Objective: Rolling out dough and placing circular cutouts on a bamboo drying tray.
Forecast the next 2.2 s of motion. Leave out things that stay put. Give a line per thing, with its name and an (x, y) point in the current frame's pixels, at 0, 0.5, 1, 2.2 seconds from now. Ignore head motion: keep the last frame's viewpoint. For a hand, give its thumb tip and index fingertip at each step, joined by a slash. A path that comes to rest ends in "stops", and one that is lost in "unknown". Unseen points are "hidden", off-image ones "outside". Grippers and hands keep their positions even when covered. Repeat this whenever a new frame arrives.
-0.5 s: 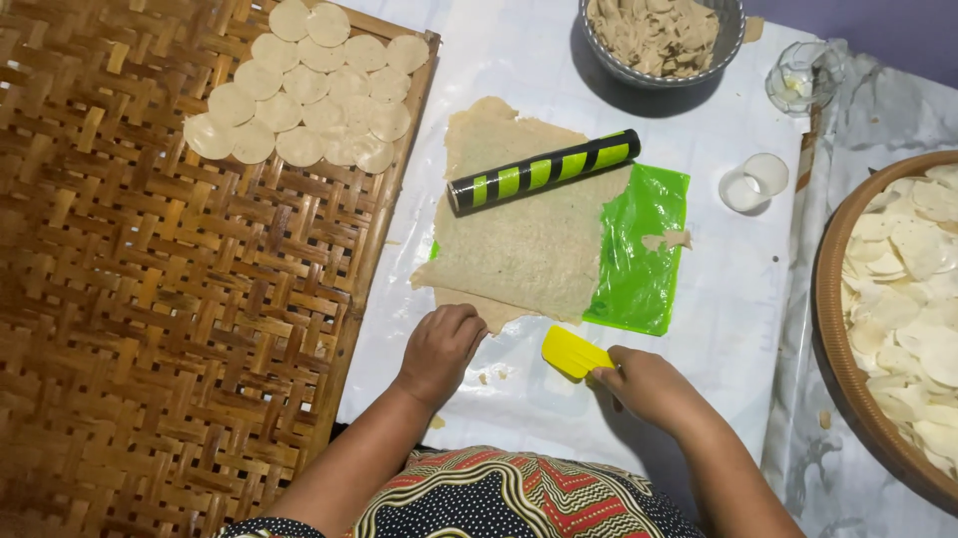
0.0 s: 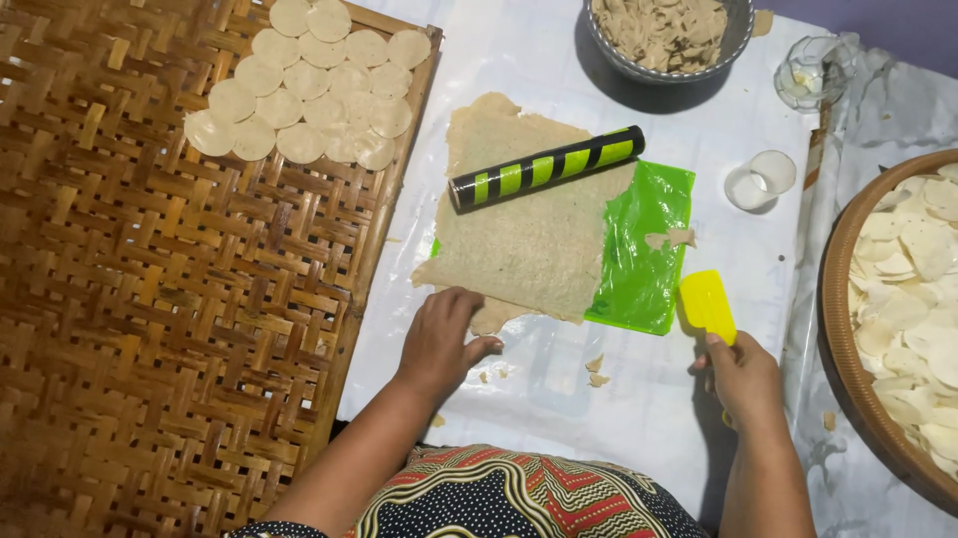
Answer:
yellow plastic spatula: (709, 311) (728, 298) (722, 260) (673, 218)
green and black striped rolling pin: (546, 169) (546, 169) (546, 169) (644, 181)
trimmed strip of dough: (491, 314) (447, 308) (440, 301) (603, 272)
left hand: (489, 334)/(478, 302) (428, 298)/(428, 297) (451, 320)/(432, 303) (594, 277)/(587, 265)
right hand: (713, 339)/(711, 344) (723, 332)/(738, 332) (727, 299)/(734, 291) (681, 255)/(704, 216)

